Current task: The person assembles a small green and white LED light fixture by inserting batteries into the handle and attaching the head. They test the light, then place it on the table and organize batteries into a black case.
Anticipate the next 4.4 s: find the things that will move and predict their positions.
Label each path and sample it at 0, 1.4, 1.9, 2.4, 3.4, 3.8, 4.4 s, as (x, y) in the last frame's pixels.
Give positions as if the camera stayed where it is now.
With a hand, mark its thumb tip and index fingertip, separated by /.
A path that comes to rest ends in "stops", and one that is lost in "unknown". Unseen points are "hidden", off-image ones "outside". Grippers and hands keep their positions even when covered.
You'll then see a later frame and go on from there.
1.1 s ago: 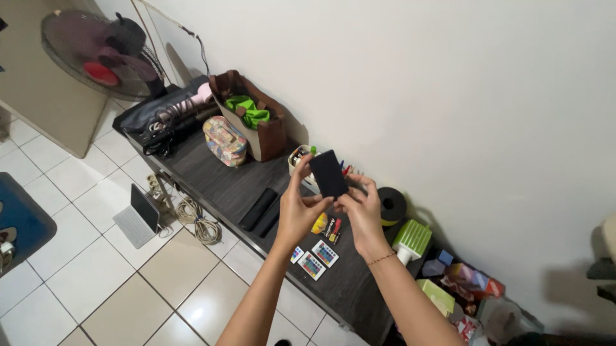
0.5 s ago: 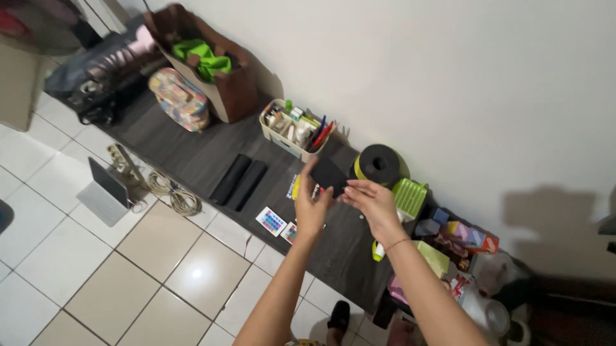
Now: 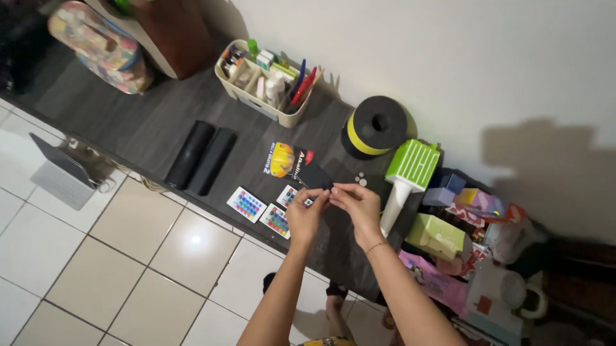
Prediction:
small flat black remote control: (315, 179) (288, 168) (247, 170) (227, 163) (184, 156) (188, 162) (205, 157)
left hand: (327, 193)/(324, 194) (300, 192)/(303, 194) (261, 204)/(268, 212) (246, 200)/(253, 207) (189, 207)/(198, 159) (182, 235)/(81, 99) (208, 199)/(137, 114)
right hand: (336, 190)/(334, 186) (316, 172)/(320, 163) (279, 177)/(284, 160) (281, 184)/(278, 156) (252, 209)/(263, 157) (262, 208)/(252, 131) (249, 184)/(248, 158)

